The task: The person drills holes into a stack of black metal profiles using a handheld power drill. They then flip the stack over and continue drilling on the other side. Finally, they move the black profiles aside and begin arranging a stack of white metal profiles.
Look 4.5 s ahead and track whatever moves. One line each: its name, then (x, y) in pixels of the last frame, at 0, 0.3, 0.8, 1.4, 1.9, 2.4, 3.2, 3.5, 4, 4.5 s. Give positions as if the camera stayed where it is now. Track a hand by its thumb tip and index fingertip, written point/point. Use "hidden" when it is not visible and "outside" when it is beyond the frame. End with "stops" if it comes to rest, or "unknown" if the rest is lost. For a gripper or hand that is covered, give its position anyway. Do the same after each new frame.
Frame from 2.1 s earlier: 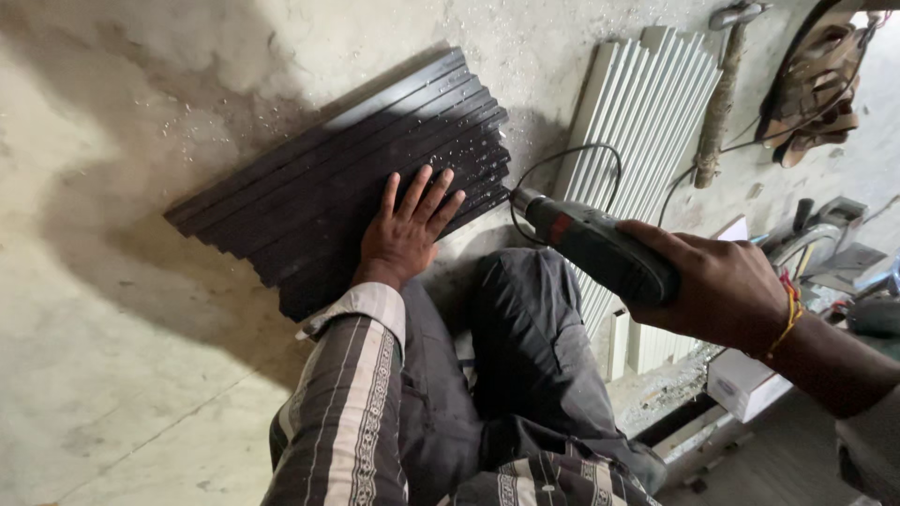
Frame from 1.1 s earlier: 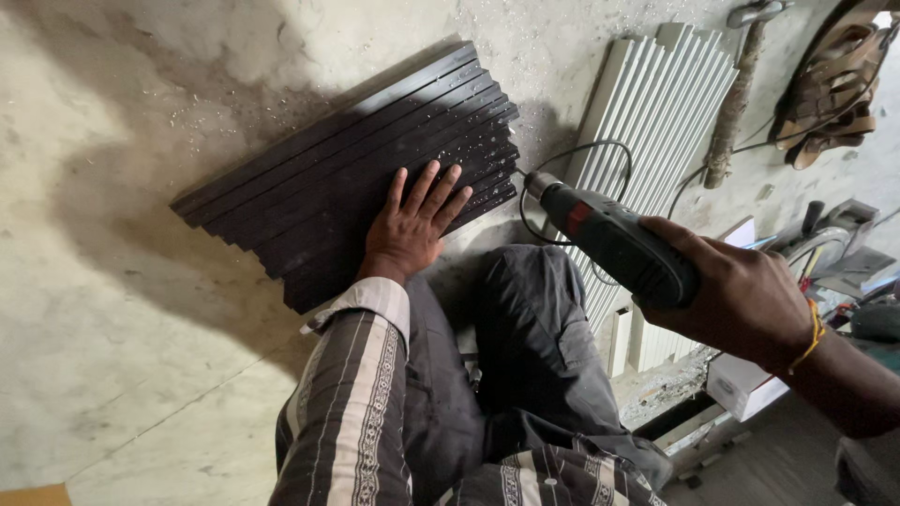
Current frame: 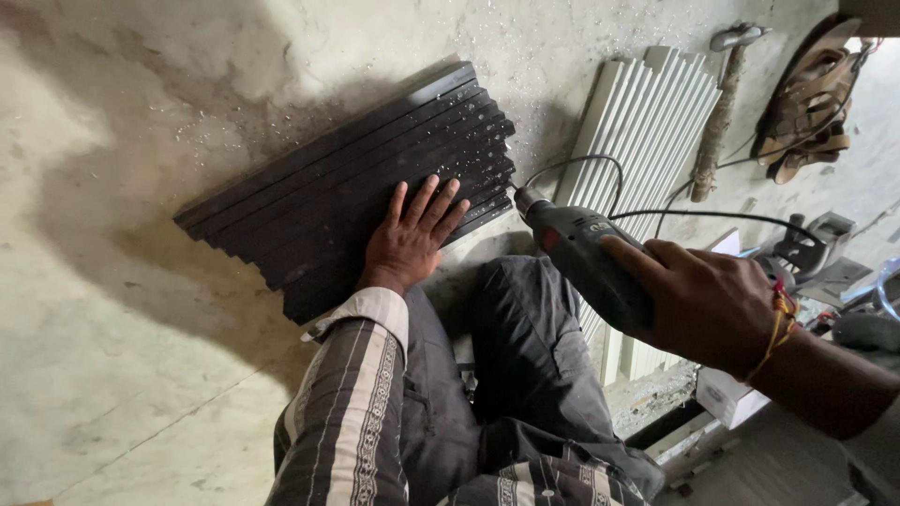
corded power drill: (593, 261) (600, 260) (623, 264) (614, 247) (607, 246) (600, 254) (603, 251) (595, 245) (603, 248) (602, 243)
right hand: (612, 307)/(601, 237) (617, 307)/(609, 233) (650, 311)/(637, 239) (636, 309)/(632, 218) (632, 304)/(620, 215) (623, 302)/(614, 231) (628, 296)/(612, 229) (616, 291)/(595, 226) (630, 294)/(618, 223) (627, 292)/(614, 216)

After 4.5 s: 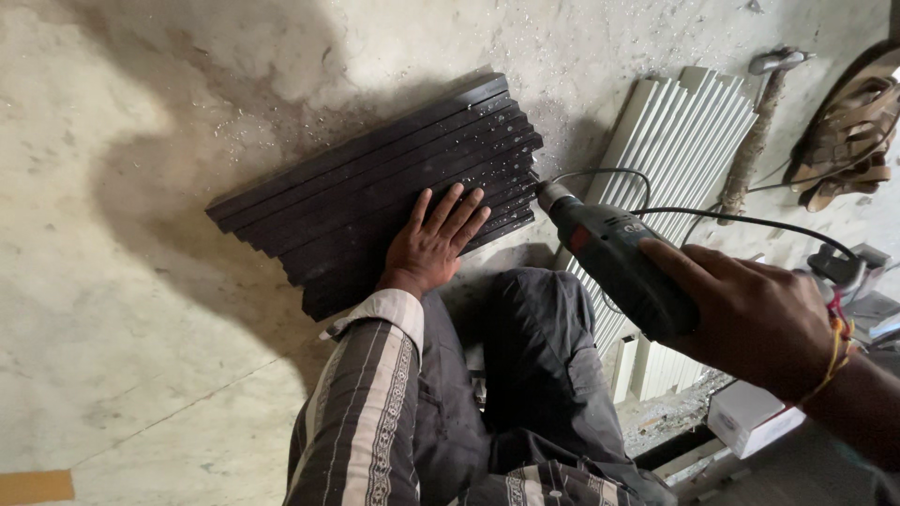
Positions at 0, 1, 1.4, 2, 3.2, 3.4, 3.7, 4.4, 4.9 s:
corded power drill: (626, 264) (615, 259) (626, 261) (627, 247) (616, 234) (625, 235) (663, 250) (652, 223) (653, 215)
left hand: (461, 255)/(488, 208) (459, 249)/(487, 208) (457, 241)/(487, 205) (459, 248)/(488, 207) (458, 243)/(488, 206) (452, 242)/(486, 207) (470, 265)/(491, 206) (473, 253)/(482, 177) (474, 250)/(483, 177)
right hand: (648, 315)/(640, 238) (637, 315)/(616, 237) (650, 317)/(633, 235) (660, 301)/(641, 221) (649, 275)/(622, 211) (658, 278)/(628, 215) (708, 303)/(685, 225) (686, 280)/(668, 192) (685, 272)/(671, 184)

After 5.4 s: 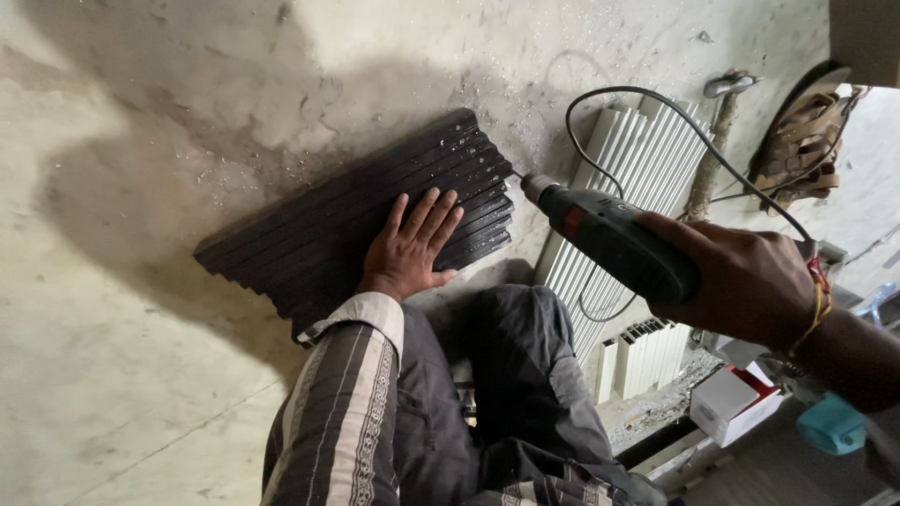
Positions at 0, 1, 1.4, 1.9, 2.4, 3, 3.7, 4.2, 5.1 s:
corded power drill: (619, 240) (624, 251) (617, 242) (612, 234) (606, 230) (594, 236) (599, 238) (603, 233) (603, 225)
left hand: (455, 274)/(459, 207) (454, 275)/(458, 206) (456, 274)/(459, 207) (455, 275)/(458, 207) (454, 275)/(459, 207) (454, 275)/(458, 207) (441, 258)/(438, 184) stops
right hand: (646, 296)/(633, 216) (658, 311)/(643, 236) (641, 300)/(638, 221) (641, 291)/(635, 208) (636, 286)/(621, 202) (637, 289)/(612, 206) (625, 295)/(623, 214) (628, 290)/(630, 210) (634, 272)/(620, 208)

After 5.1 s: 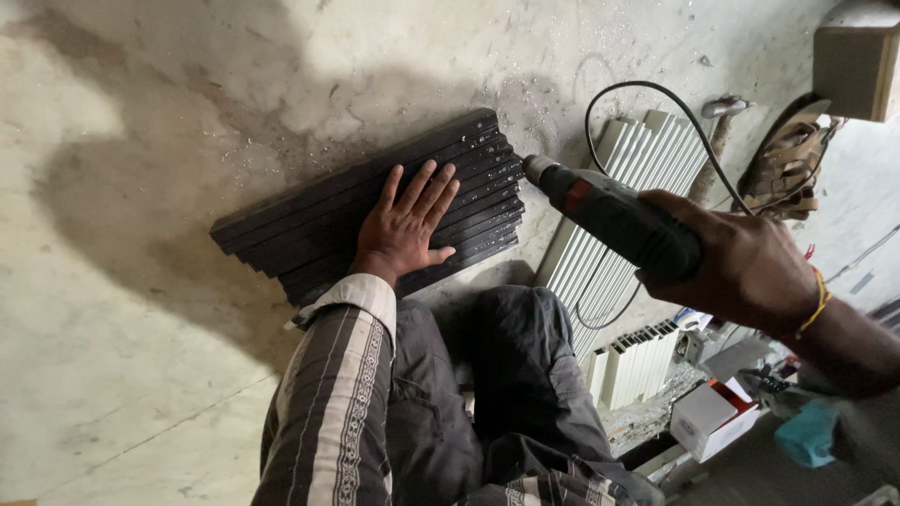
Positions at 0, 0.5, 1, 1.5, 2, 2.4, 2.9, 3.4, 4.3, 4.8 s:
corded power drill: (622, 221) (618, 215) (615, 216) (615, 213) (618, 211) (624, 199) (620, 198) (619, 194) (620, 194) (679, 194)
right hand: (649, 266)/(639, 205) (642, 269)/(641, 188) (644, 267)/(636, 190) (660, 257)/(630, 190) (655, 267)/(643, 183) (658, 249)/(641, 168) (649, 248)/(639, 169) (646, 243)/(637, 162) (643, 246)/(638, 161) (716, 263)/(712, 165)

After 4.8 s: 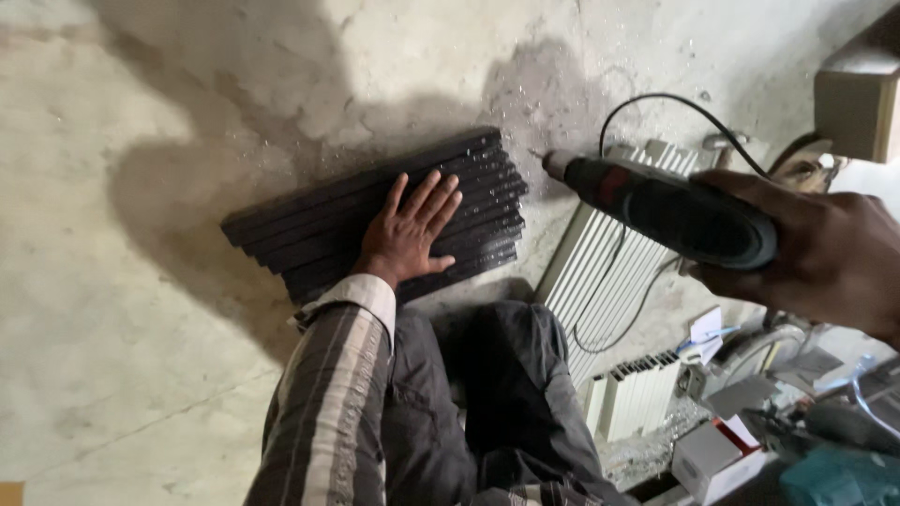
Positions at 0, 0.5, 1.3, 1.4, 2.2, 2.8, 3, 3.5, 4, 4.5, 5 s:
corded power drill: (668, 211) (615, 212) (606, 206) (603, 206) (583, 216) (603, 217) (597, 205) (595, 193) (596, 183) (592, 182) (701, 230)
left hand: (452, 263)/(460, 192) (446, 239)/(439, 164) stops
right hand: (702, 279)/(699, 184) (636, 270)/(646, 189) (629, 265)/(637, 182) (626, 265)/(633, 185) (610, 272)/(601, 187) (637, 279)/(617, 191) (632, 268)/(618, 184) (629, 243)/(617, 166) (635, 237)/(625, 165) (614, 239)/(604, 158) (738, 315)/(749, 223)

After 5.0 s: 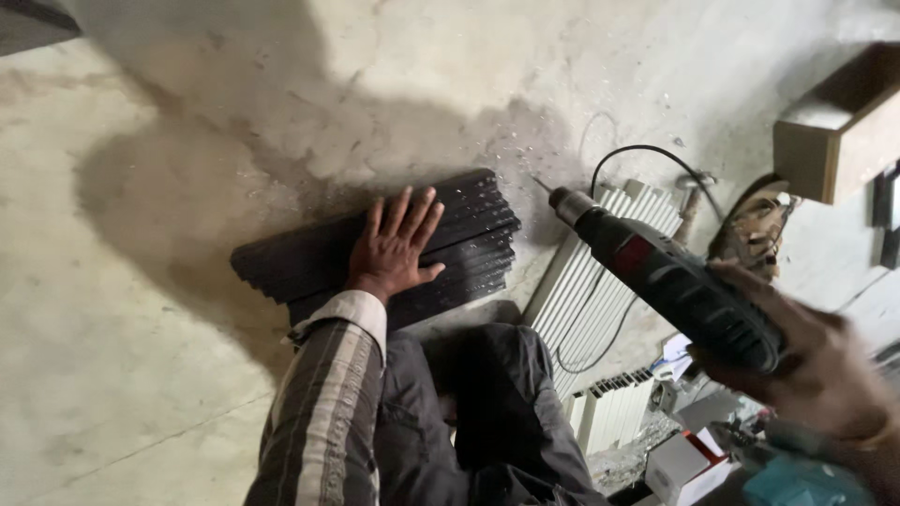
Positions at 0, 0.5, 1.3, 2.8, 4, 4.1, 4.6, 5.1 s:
corded power drill: (675, 285) (620, 411) (581, 487) (619, 314) stops
stack of black metal profiles: (380, 256) (380, 256) (380, 256) (409, 186) (411, 258) stops
left hand: (439, 269)/(436, 203) (496, 296)/(460, 244) (580, 439)/(575, 434) (407, 198)/(341, 157) (447, 307)/(445, 312) (439, 298)/(424, 293) (450, 209)/(433, 185) (446, 215)/(428, 188)
right hand: (705, 359)/(715, 280) (613, 466)/(646, 406) outside/(579, 440) (476, 238)/(506, 212) (423, 273)/(435, 227) (464, 282)/(486, 247) (541, 287)/(555, 260) (514, 230)/(519, 189)

